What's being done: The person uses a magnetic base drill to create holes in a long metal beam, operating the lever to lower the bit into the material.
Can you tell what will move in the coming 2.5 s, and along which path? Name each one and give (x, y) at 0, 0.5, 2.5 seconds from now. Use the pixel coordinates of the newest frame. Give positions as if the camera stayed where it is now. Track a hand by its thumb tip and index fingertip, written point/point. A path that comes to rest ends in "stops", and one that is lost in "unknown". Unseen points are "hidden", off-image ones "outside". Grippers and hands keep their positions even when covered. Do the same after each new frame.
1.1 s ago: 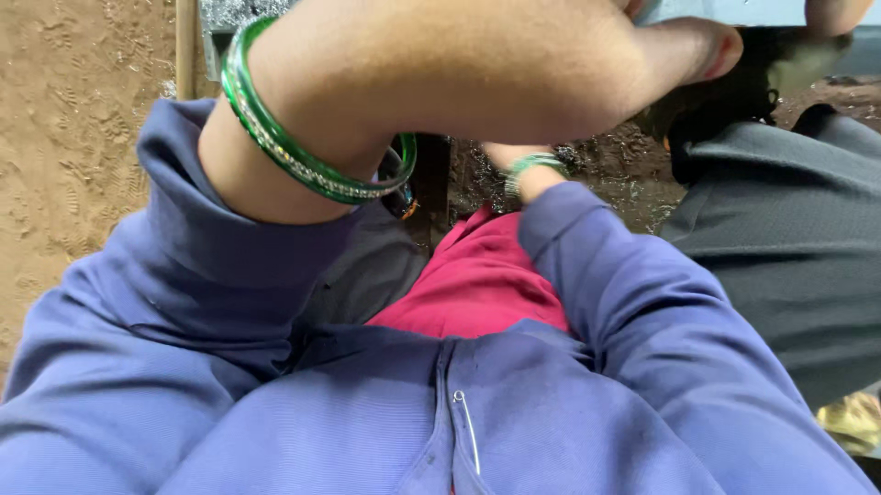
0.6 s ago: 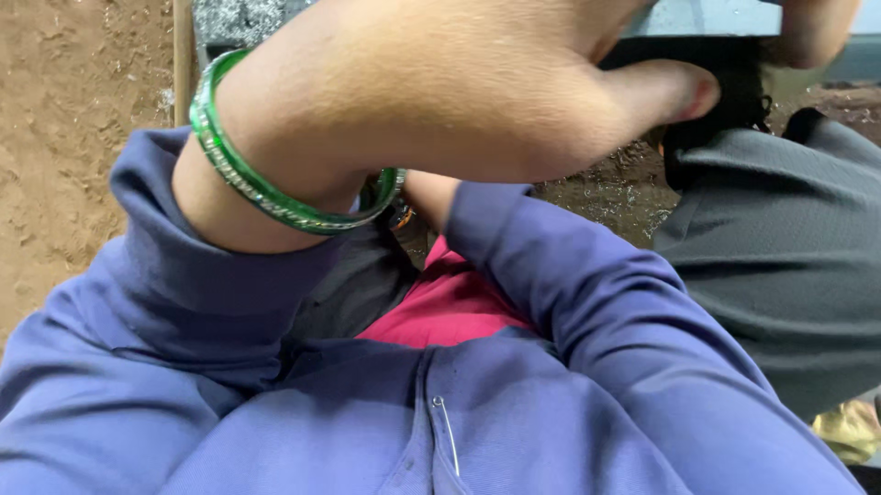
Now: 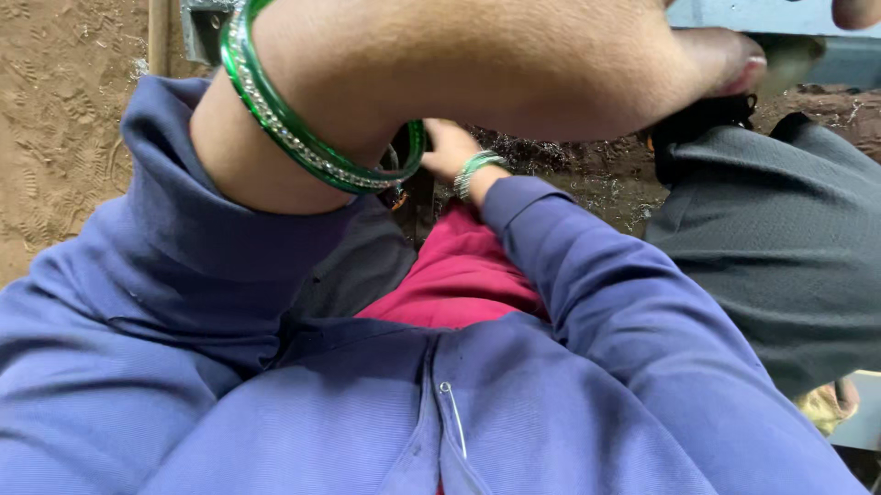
right hand: (416, 158)/(415, 120) (413, 204)/(421, 176) (617, 165)/(599, 152)

